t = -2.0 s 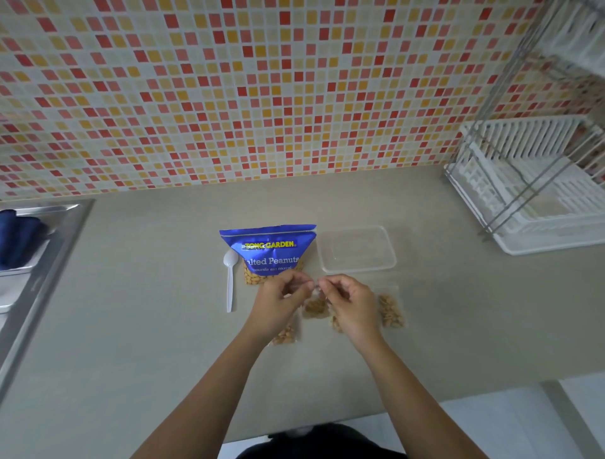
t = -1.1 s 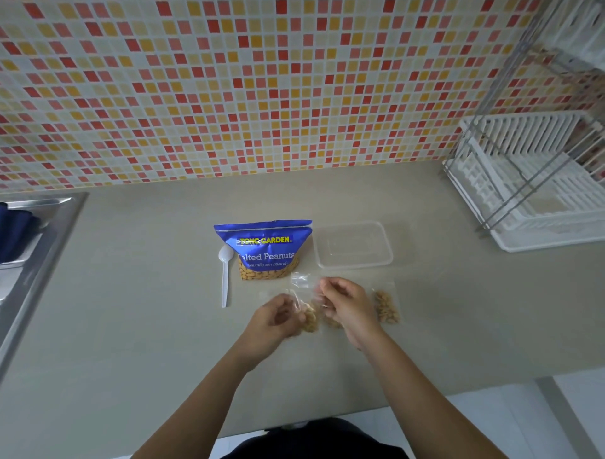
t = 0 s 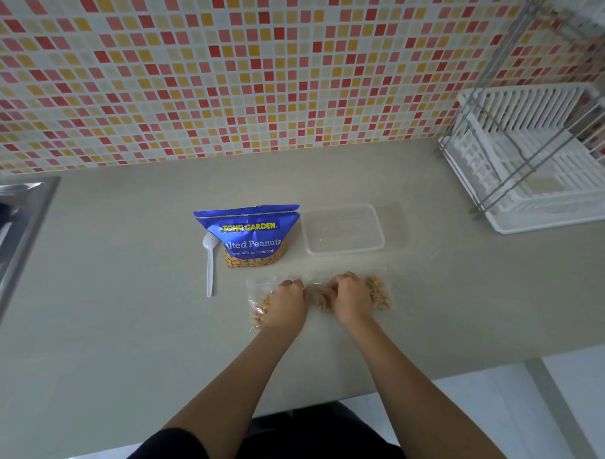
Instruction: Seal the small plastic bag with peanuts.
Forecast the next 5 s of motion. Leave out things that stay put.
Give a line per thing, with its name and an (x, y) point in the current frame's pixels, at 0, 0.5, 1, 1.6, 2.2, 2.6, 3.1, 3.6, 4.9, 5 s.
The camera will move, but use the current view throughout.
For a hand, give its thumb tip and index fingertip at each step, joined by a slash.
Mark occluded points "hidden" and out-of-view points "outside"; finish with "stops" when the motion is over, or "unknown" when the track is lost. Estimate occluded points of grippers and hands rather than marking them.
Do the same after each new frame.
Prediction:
small clear bag of peanuts: (286, 310) (287, 317) (287, 317) (287, 317) (303, 306) (309, 312) (298, 310) (286, 307) stops
small clear bag of peanuts: (323, 296) (318, 292) (313, 291) (318, 290) (350, 299) (353, 296) (351, 293) (355, 294) (343, 293) (331, 301)
left hand: (306, 284)/(296, 293) (301, 271)/(304, 277) (304, 264)/(307, 267) (304, 263)/(298, 269) (305, 305)/(297, 303) (307, 312)/(293, 290) (314, 304)/(314, 290) (342, 274)/(345, 273) (338, 292)/(330, 289) (328, 294)/(320, 290)
right hand: (329, 287)/(329, 288) (330, 277)/(337, 273) (320, 262)/(317, 261) (324, 257)/(323, 261) (345, 270)/(342, 266) (362, 281)/(354, 271) (352, 284)/(355, 271) (360, 270)/(361, 269) (359, 264)/(359, 256) (375, 271)/(376, 259)

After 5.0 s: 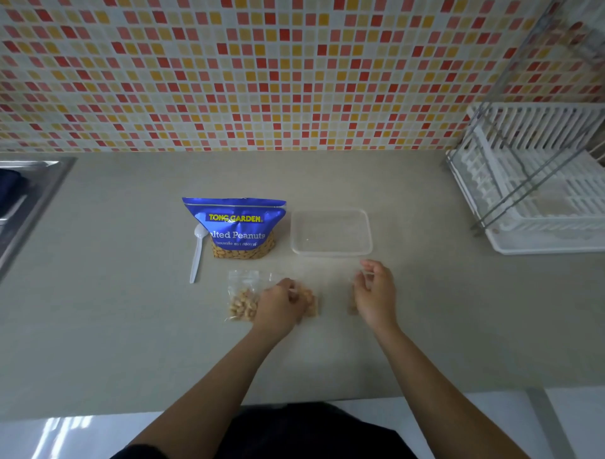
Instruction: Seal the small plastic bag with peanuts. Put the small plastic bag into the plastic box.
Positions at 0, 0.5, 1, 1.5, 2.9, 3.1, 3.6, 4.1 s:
small clear bag of peanuts: (354, 300) (359, 298) (337, 301) (315, 297) (330, 300) (327, 304) stops
left hand: (305, 294)/(298, 289) (304, 307)/(291, 283) (327, 281)/(324, 266) (313, 270)/(313, 271) (325, 298)/(316, 286) (313, 281)/(303, 277) (303, 246)/(290, 239) (300, 245)/(293, 237)
right hand: (357, 276)/(361, 265) (358, 293)/(361, 282) (345, 282)/(343, 277) (326, 268)/(323, 268) (342, 280)/(343, 280) (348, 280)/(352, 273) (363, 249)/(367, 245) (373, 253)/(384, 238)

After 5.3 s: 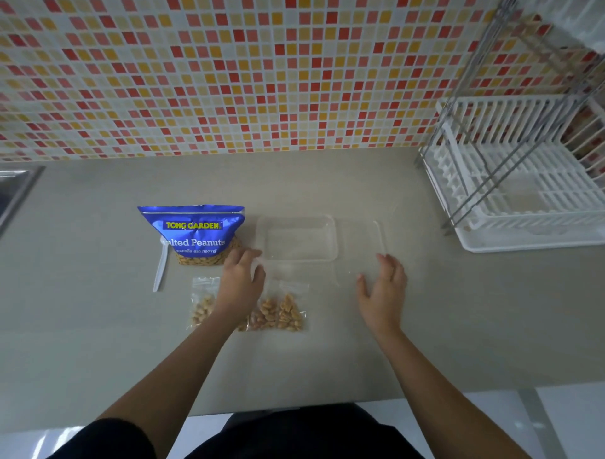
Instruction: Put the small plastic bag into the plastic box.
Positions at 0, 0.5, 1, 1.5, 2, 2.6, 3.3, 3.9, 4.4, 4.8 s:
small clear bag of peanuts: (202, 305) (202, 305) (202, 305) (202, 305) (202, 305) (202, 305) (202, 305) (212, 313) (262, 315) (285, 244)
small clear bag of peanuts: (223, 308) (223, 308) (223, 308) (223, 308) hidden hidden hidden (227, 311) (281, 314) (311, 243)
small clear bag of peanuts: (265, 309) (282, 308) (292, 306) (290, 310) (295, 259) (293, 247) (281, 249) (282, 250) (282, 250) hidden
small clear bag of peanuts: (291, 309) (302, 308) (311, 305) (306, 308) (312, 252) (307, 244) (294, 247) (306, 249) (306, 249) hidden
left hand: (255, 272)/(257, 258) (274, 321)/(275, 314) (285, 305)/(261, 296) (288, 313)/(283, 309) (286, 256)/(283, 252) (268, 233)/(269, 232) (263, 261)/(266, 260) (211, 322)/(203, 298) (258, 323)/(262, 298) (272, 250)/(272, 229)
right hand: (355, 279)/(369, 261) (308, 330)/(302, 303) (315, 324)/(315, 311) (301, 320)/(315, 292) (306, 263)/(315, 241) (310, 250)/(310, 239) (297, 249)/(297, 247) (224, 320)/(241, 298) (281, 322)/(281, 303) (316, 252)/(319, 230)

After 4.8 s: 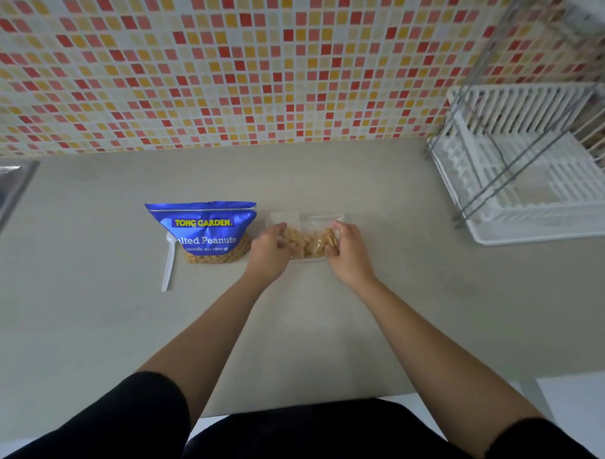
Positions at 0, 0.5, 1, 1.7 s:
clear plastic box lid: (374, 246) (372, 246) (379, 244) (318, 233)
left hand: (285, 247)/(284, 225) (276, 251)/(271, 238) (276, 256)/(274, 244) (274, 240)/(279, 243)
right hand: (330, 248)/(331, 226) (357, 237)/(366, 222) (375, 272)/(401, 253) (359, 227)/(361, 216)

